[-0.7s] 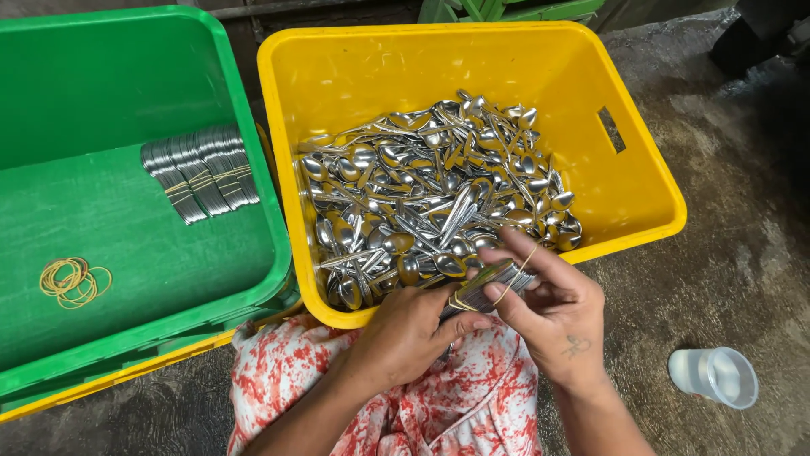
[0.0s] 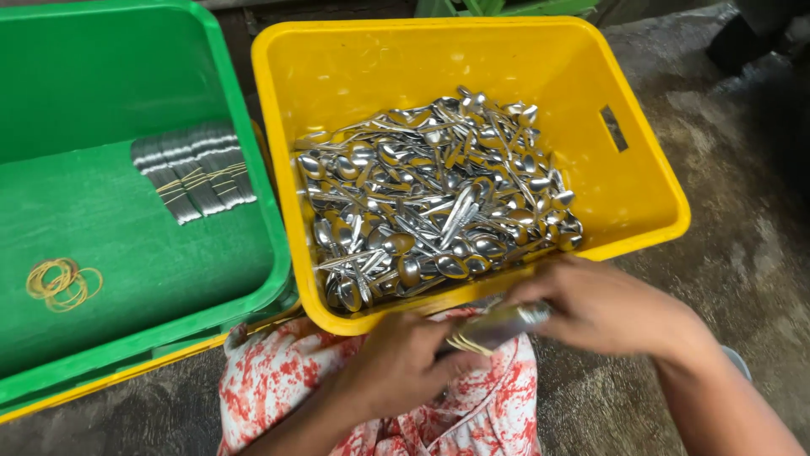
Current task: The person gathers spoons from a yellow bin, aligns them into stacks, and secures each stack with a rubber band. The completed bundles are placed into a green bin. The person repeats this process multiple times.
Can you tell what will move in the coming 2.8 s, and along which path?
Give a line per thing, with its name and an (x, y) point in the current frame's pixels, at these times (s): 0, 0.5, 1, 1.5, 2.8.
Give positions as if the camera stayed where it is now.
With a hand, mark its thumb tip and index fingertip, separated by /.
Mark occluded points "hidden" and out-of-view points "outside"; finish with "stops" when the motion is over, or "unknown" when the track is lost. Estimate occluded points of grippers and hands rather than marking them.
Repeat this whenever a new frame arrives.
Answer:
stack of metal spoons: (487, 332) (426, 298) (464, 311) (460, 321) (155, 276)
yellow rubber band: (471, 345) (471, 329) (539, 289) (445, 327) (167, 293)
left hand: (482, 359)/(457, 360) (397, 275)/(438, 306) (447, 321)/(449, 331) (450, 337)/(430, 327) (136, 233)/(177, 232)
right hand: (536, 315)/(507, 321) (577, 376)/(559, 406) (528, 309)/(513, 244) (498, 289)/(475, 270) (320, 421)/(290, 414)

